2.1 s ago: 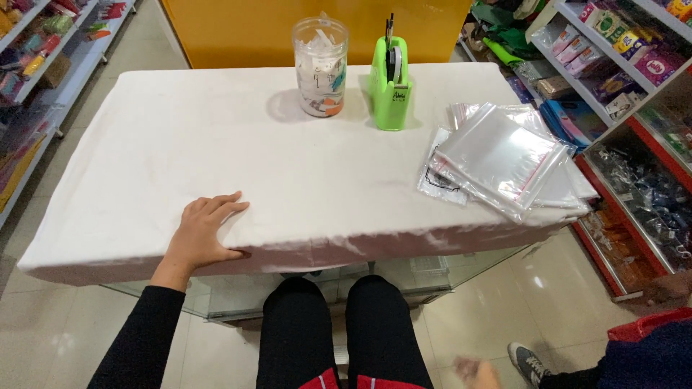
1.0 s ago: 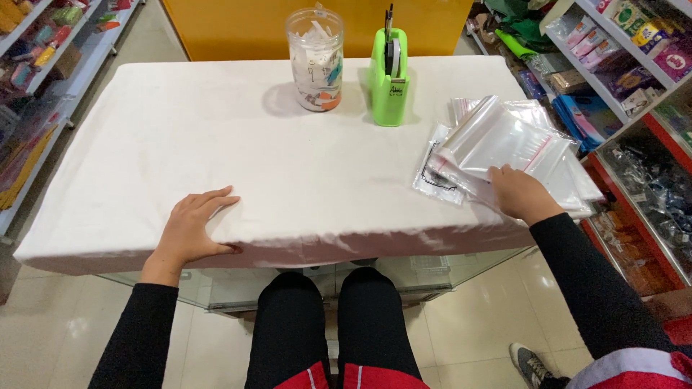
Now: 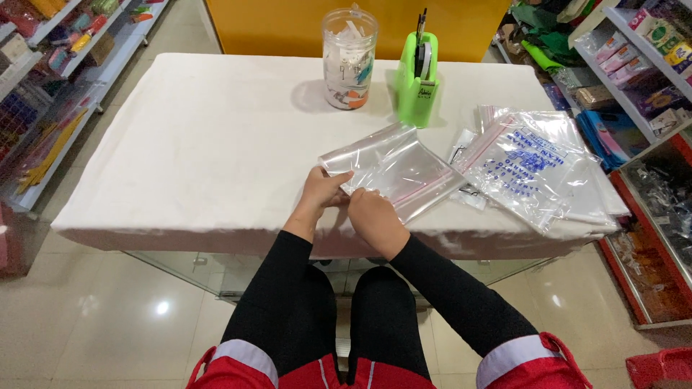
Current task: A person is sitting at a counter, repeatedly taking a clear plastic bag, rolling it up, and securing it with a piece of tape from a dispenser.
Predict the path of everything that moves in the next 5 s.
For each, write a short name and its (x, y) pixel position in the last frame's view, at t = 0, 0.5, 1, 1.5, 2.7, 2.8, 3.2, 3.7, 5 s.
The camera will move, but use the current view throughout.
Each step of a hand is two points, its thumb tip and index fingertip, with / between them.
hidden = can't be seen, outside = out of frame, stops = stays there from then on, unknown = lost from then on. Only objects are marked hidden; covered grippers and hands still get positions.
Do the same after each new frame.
stack of clear plastic bags: (391, 171) (358, 178) (358, 180) (364, 183) (327, 175) (325, 175) (340, 179) (365, 191) (369, 178)
left hand: (355, 175)/(335, 172) (354, 216)/(337, 178) (367, 238)/(355, 206) (335, 170)/(335, 162) (349, 198)/(333, 184) (365, 187)/(351, 175) (355, 219)/(336, 186) (361, 250)/(356, 198) (365, 211)/(365, 207)
right hand: (362, 208)/(365, 196) (404, 214)/(413, 203) (379, 238)/(377, 239) (385, 229)/(388, 229) (376, 219)/(395, 189) (347, 225)/(367, 180) (428, 191)/(445, 185) (477, 233)/(504, 230) (399, 178)/(404, 171)

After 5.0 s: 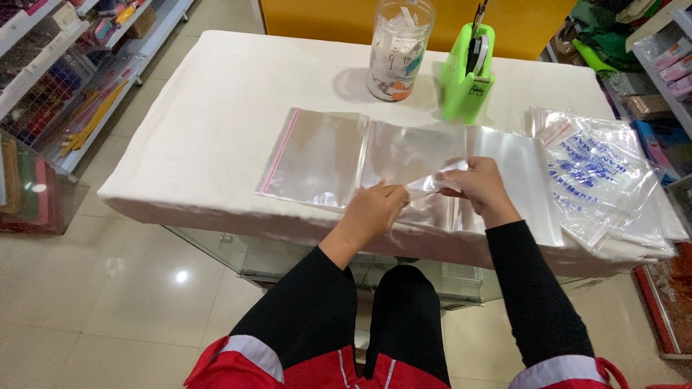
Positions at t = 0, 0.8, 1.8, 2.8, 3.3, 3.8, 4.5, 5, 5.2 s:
stack of clear plastic bags: (411, 170) (450, 179) (369, 173) (350, 181) (380, 180) (406, 174) (388, 177) (348, 162) (344, 164)
left hand: (403, 203)/(402, 199) (386, 155)/(364, 154) (292, 155)/(276, 135) (296, 208)/(280, 195) (357, 233)/(341, 225) (375, 259)/(374, 248) (348, 158)/(334, 154) (301, 145)/(284, 139) (303, 149)/(285, 142)
right hand: (441, 172)/(446, 165) (529, 204)/(553, 191) (455, 183)/(464, 175) (423, 141)/(427, 114) (462, 198)/(465, 212) (452, 215)/(467, 205) (438, 188)/(452, 178) (393, 155)/(405, 143) (398, 151)/(412, 146)

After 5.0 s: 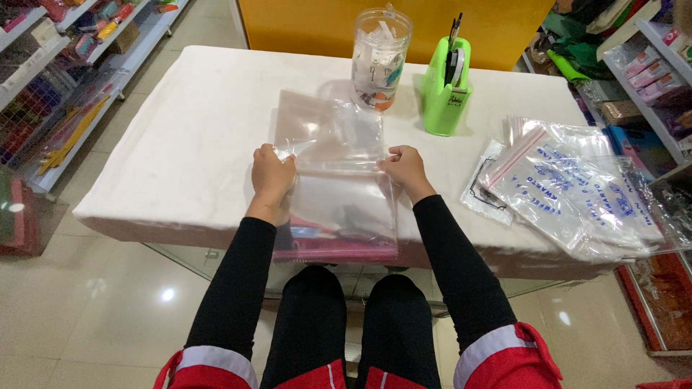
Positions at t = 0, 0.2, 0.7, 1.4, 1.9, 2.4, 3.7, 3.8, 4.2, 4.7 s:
stack of clear plastic bags: (335, 173) (332, 174) (329, 183) (362, 183) (346, 171) (323, 166) (326, 173) stops
left hand: (289, 157)/(272, 152) (290, 161)/(273, 154) (305, 147)/(295, 142) (396, 158)/(398, 155) (316, 196)/(300, 209) (294, 209)/(286, 214) (321, 249)/(328, 244) (318, 243)/(328, 236) (322, 227)/(324, 221) (318, 235)/(316, 232)
right hand: (380, 164)/(391, 153) (384, 160)/(398, 155) (380, 186)/(387, 189) (412, 259)/(395, 251) (351, 239)/(351, 223) (367, 243)/(354, 218) (366, 206)/(357, 207) (364, 209)/(356, 214) (354, 218)/(354, 218) (350, 214)/(350, 215)

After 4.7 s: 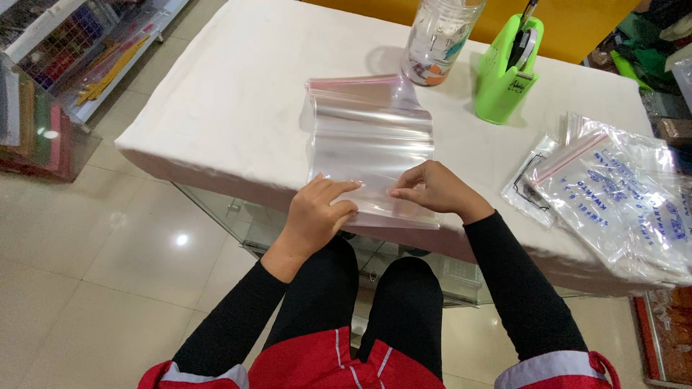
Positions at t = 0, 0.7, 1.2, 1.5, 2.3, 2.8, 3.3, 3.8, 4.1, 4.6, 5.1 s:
left hand: (353, 211)/(353, 208) (351, 211)/(347, 208) (353, 212)/(352, 198) (353, 215)/(351, 211) (355, 209)/(352, 197) (354, 212)/(350, 210) (354, 209)/(348, 206) (352, 212)/(350, 203) (353, 216)/(358, 211) (336, 195)/(343, 189) (339, 176)/(341, 168)
right hand: (392, 195)/(390, 196) (387, 215)/(383, 207) (390, 196)/(386, 195) (395, 190)/(384, 177) (384, 201)/(386, 203) (393, 197)/(381, 198) (380, 214)/(379, 213) (381, 208)/(384, 209) (380, 197)/(383, 201) (369, 178)/(372, 177) (368, 178)/(371, 175)

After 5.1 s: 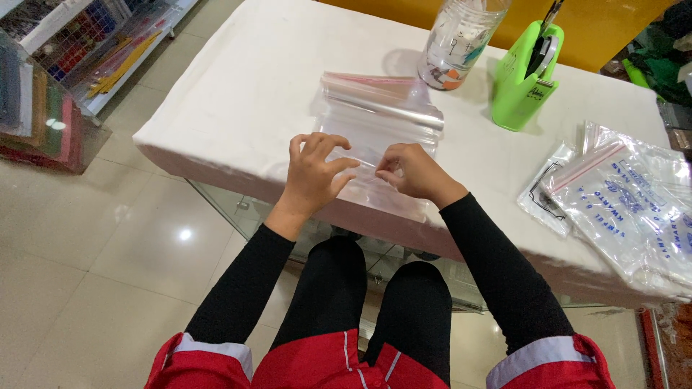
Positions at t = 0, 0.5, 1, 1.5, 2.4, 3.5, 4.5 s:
stack of clear plastic bags: (378, 138) (378, 140) (379, 139) (380, 138) (376, 145) (379, 158) (379, 158)
single clear plastic bag: hidden hidden hidden hidden (415, 130) (478, 165) (442, 170)
left hand: (352, 174)/(354, 166) (356, 174)/(355, 170) (367, 185)/(353, 177) (349, 176)/(360, 168) (361, 155)/(336, 129) (411, 174)/(416, 171) (397, 179)/(381, 158)
right hand: (380, 177)/(383, 174) (382, 172)/(380, 174) (384, 168)/(386, 167) (402, 185)/(383, 161) (501, 125)/(484, 119) (546, 134)/(562, 92) (493, 204)/(507, 190)

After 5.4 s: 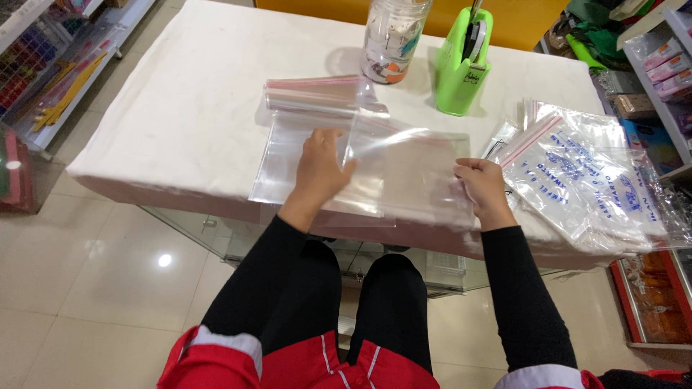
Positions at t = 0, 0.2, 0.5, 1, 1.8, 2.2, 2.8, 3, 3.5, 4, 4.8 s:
single clear plastic bag: (409, 173) (419, 182) (417, 174) (414, 168) (410, 167) (409, 168) (408, 176) (406, 181) (404, 179) (405, 188) (410, 189)
left hand: (354, 164)/(341, 134) (401, 225)/(407, 193) (398, 204)/(407, 200) (393, 201)/(403, 190) (398, 196)/(399, 183) (398, 197)/(397, 191) (398, 198)/(400, 184) (398, 200)/(395, 192) (390, 185)/(391, 184) (388, 191)/(398, 178) (390, 196)/(397, 184)
right hand: (454, 168)/(459, 162) (473, 174)/(474, 171) (477, 178)/(501, 171) (438, 199)/(437, 193) (417, 200)/(422, 191) (414, 201)/(423, 195) (411, 204)/(422, 194) (416, 206)/(422, 189) (420, 188)/(421, 180) (415, 200)/(420, 184) (410, 208)/(423, 181)

